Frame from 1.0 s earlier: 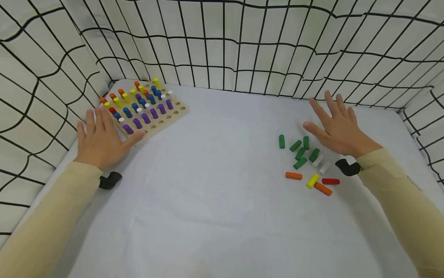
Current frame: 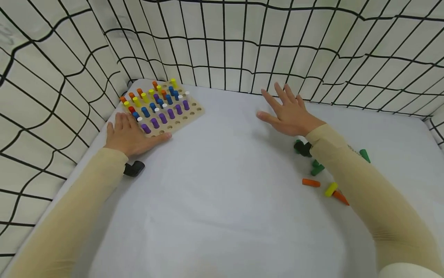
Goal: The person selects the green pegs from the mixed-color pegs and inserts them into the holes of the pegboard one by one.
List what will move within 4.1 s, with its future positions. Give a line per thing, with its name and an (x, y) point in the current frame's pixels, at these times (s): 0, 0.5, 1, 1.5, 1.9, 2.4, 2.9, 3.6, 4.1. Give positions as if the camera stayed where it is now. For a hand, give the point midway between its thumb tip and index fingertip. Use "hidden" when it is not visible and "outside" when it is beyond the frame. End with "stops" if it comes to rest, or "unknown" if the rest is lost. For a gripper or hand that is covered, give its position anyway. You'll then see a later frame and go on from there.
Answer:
wooden pegboard with colored pegs: (162, 112) (162, 112) (168, 115) (175, 117) (178, 120) (184, 124) (198, 128) (219, 135) (233, 141)
left hand: (141, 124) (141, 121) (145, 124) (150, 127) (154, 129) (160, 133) (171, 135) unknown
right hand: (251, 102) (224, 98) (200, 102) (191, 112) (193, 114) (198, 120) unknown

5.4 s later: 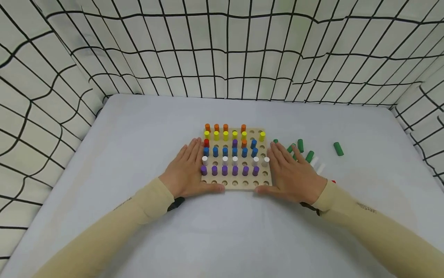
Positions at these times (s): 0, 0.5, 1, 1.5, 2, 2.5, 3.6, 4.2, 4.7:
green peg: (339, 148) (339, 148) (339, 148) (339, 148) (339, 148) (339, 151) (344, 145) (334, 142) (317, 143)
right hand: (254, 167) (295, 134) (334, 129) (339, 138) (331, 142) (328, 149) (330, 144) (324, 140) (307, 139)

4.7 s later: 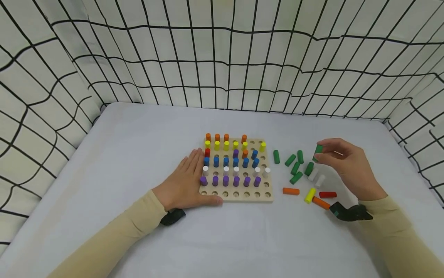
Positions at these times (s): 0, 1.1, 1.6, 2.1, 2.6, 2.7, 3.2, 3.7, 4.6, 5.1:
green peg: (318, 153) (277, 160) (259, 166) (245, 173) (231, 182) (229, 184) (220, 186) (213, 191) (205, 189) (203, 191)
right hand: (308, 149) (267, 158) (250, 163) (236, 172) (221, 180) (219, 182) (210, 184) (203, 189) (195, 189) (194, 190)

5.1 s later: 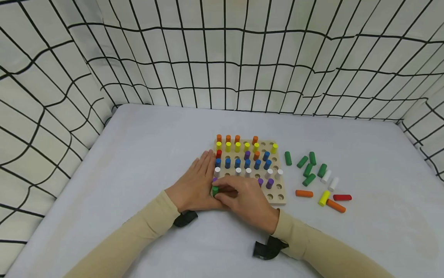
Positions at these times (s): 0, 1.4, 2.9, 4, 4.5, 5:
right hand: (206, 190) (220, 182) (295, 146) (304, 144) (300, 148) (301, 149)

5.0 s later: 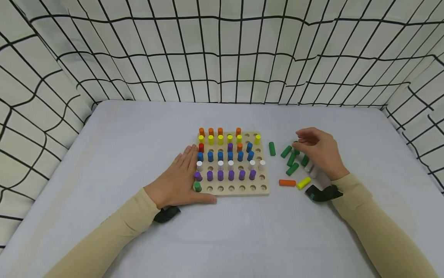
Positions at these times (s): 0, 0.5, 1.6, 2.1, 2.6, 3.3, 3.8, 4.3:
green peg: (296, 150) (293, 146) (296, 150) (299, 145) (300, 142) (298, 141) (294, 140) (287, 141)

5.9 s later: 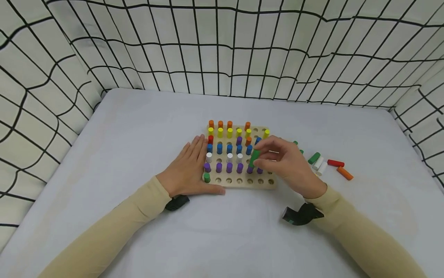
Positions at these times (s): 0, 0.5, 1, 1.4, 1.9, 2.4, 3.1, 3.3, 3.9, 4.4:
green peg: (254, 159) (240, 166) (227, 173) (223, 175) (219, 176) (219, 177) (212, 181) stops
right hand: (246, 157) (232, 163) (219, 170) (215, 173) (211, 175) (211, 175) (209, 180) (208, 181) stops

